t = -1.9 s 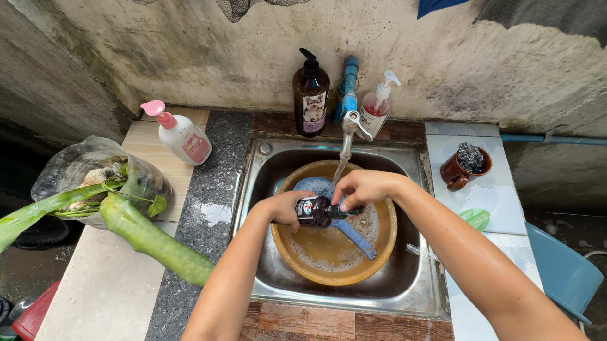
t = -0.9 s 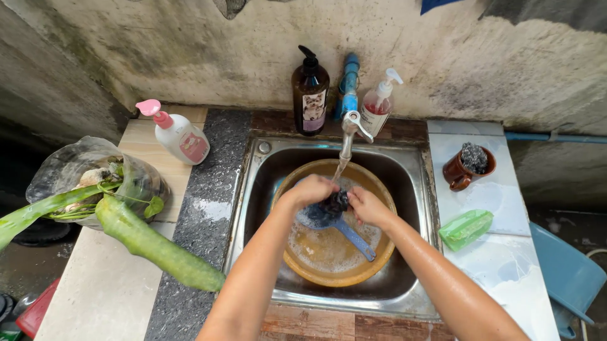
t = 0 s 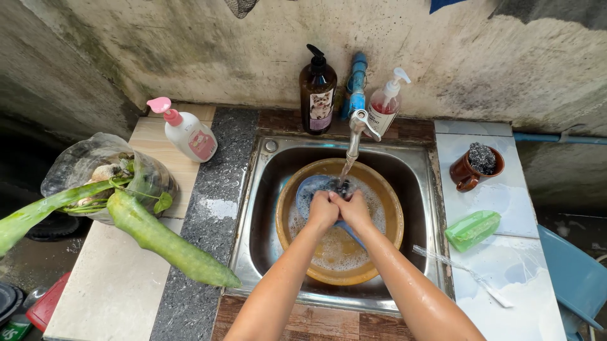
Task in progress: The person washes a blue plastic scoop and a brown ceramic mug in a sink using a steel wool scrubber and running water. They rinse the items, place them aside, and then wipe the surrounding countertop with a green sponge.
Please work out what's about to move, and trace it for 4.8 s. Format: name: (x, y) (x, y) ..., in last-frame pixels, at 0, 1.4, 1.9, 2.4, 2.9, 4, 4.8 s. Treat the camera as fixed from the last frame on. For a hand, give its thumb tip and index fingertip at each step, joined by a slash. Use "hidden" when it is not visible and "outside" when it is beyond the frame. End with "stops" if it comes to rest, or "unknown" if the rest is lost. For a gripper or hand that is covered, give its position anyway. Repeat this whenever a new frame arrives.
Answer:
dark pump bottle with green label: (341, 192) (345, 218) (348, 212) (356, 226) (338, 214) (329, 232) (321, 226)
left hand: (335, 199)/(333, 201) (338, 171)/(332, 170) (342, 179)/(325, 177) (344, 161)/(342, 156) (349, 179)/(324, 170) (350, 214)/(344, 188) (343, 199)/(314, 178)
right hand: (340, 191)/(344, 196) (334, 230)/(345, 206) (336, 234)/(361, 209) (352, 220)/(342, 211) (329, 205)/(335, 180) (330, 160)/(340, 162) (327, 168)/(334, 162)

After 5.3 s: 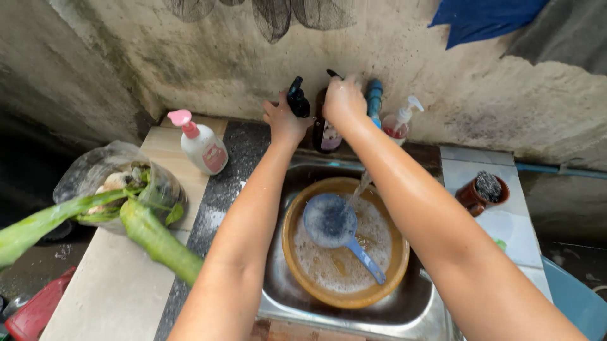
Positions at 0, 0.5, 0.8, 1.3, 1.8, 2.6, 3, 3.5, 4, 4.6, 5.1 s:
white bottle with pink pump: (204, 149) (204, 149) (204, 149) (204, 149) (204, 149) (204, 145) (290, 179) (350, 227) (346, 213) (372, 213) (361, 209)
blue plastic scoop: (330, 221) (330, 221) (330, 221) (330, 221) (326, 224) (330, 224) (337, 227) (321, 233) stops
left hand: (312, 123)/(285, 93) (314, 132)/(292, 108) (306, 130)/(288, 116) (290, 147)/(272, 133) (290, 183)/(291, 180) (221, 150)/(174, 151) (298, 182)/(277, 163) (372, 193)/(361, 192) (331, 190)/(331, 190) (372, 195)/(363, 197) (334, 190)/(328, 194)
right hand: (329, 103)/(333, 90) (342, 94)/(330, 91) (331, 96)/(329, 85) (327, 93)/(340, 82) (330, 231)/(329, 219) (348, 254)/(357, 250) (350, 252)/(362, 232) (366, 224)/(355, 211) (345, 195)/(346, 185) (385, 210)/(398, 201) (374, 207)/(385, 196)

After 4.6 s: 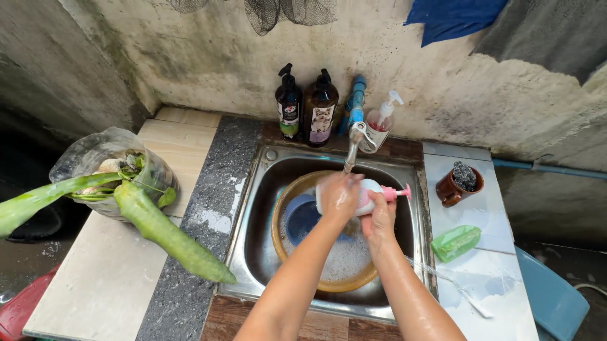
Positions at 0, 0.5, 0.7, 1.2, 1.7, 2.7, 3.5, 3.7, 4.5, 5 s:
white bottle with pink pump: (358, 197) (349, 194) (334, 197) (338, 200) (407, 133) (416, 128) stops
blue plastic scoop: (304, 221) (304, 221) (304, 221) (304, 221) (304, 221) (304, 221) (307, 213) (328, 210) (242, 160) (195, 167)
left hand: (358, 178)/(350, 182) (323, 176)/(317, 181) (307, 181)/(312, 183) (361, 177)/(361, 178) (359, 192)/(355, 188) (348, 190)/(346, 189) (309, 250)/(308, 240) (297, 245)/(297, 240) (169, 236)/(150, 229) (143, 201)/(117, 185)
right hand: (371, 194)/(383, 185) (360, 191)/(371, 180) (348, 204)/(349, 180) (358, 188)/(358, 178) (415, 122)/(422, 111) (364, 118)/(376, 108) (336, 244)/(341, 237) (346, 240)/(348, 234) (277, 173)/(277, 178) (269, 197)/(272, 196)

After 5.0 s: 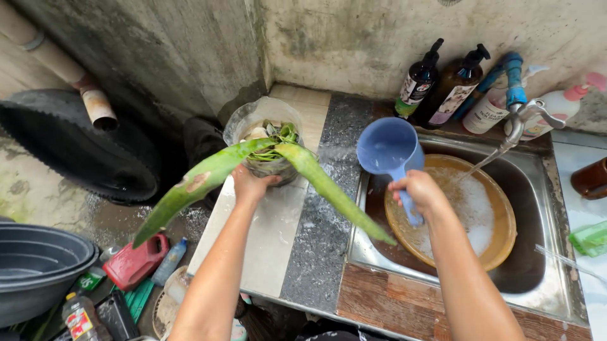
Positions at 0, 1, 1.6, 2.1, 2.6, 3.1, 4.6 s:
blue plastic scoop: (390, 149) outside outside outside outside outside outside
plant in clear plastic pot: (267, 145) (291, 189) stops
left hand: (281, 178)/(256, 162) (336, 282)/(340, 270) outside outside outside outside outside
right hand: (393, 184)/(393, 183) outside outside outside outside outside outside

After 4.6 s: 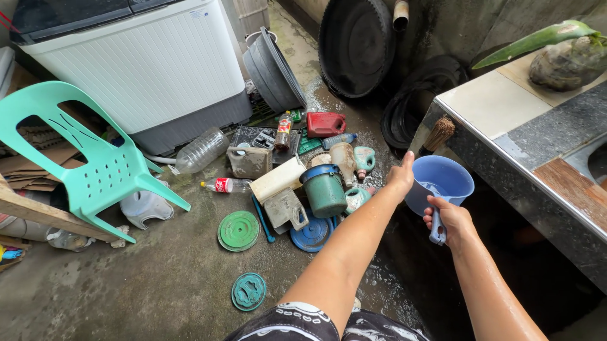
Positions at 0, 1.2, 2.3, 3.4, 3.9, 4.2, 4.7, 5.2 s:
blue plastic scoop: (440, 184) (460, 197) (494, 240) (489, 231) (487, 241) (491, 244) (518, 268) (551, 303)
left hand: (411, 151)/(402, 172) (438, 162)/(428, 183) (480, 194)/(464, 213) (477, 188)/(462, 208) (476, 195)/(462, 215) (479, 198)/(465, 220) (507, 219)/(489, 242) (533, 245)/(512, 273)
right hand: (432, 196)/(426, 203) (454, 205)/(448, 212) (492, 242)/(481, 246) (487, 235)/(476, 241) (486, 241)/(473, 246) (490, 246)/(477, 250) (517, 273)/(500, 274) (542, 306)/(519, 307)

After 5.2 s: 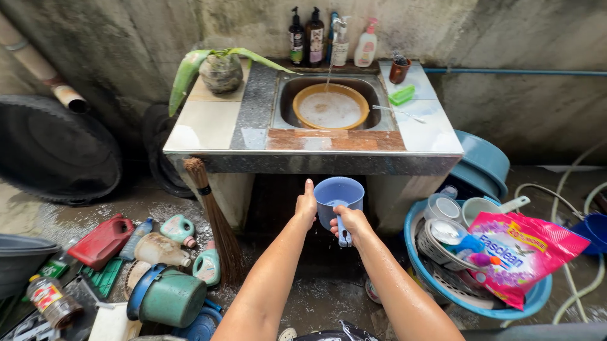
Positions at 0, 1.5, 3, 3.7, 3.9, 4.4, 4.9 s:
blue plastic scoop: (339, 201) (344, 102) (322, 78) stops
thin clear plastic strip: (398, 112) (398, 112) (327, 91) (321, 124) (321, 131) hidden hidden
left hand: (308, 180)/(318, 202) (285, 144)/(283, 143) (322, 103)/(322, 106) (320, 120)/(321, 123) (320, 123)/(320, 127) (318, 124)/(318, 127) (324, 126)/(323, 127)
right hand: (336, 208)/(332, 219) (339, 122)/(340, 128) (330, 32)/(336, 37) (322, 117)/(323, 117) (322, 124)/(326, 125) (320, 119)/(324, 121) (338, 116)/(338, 118)

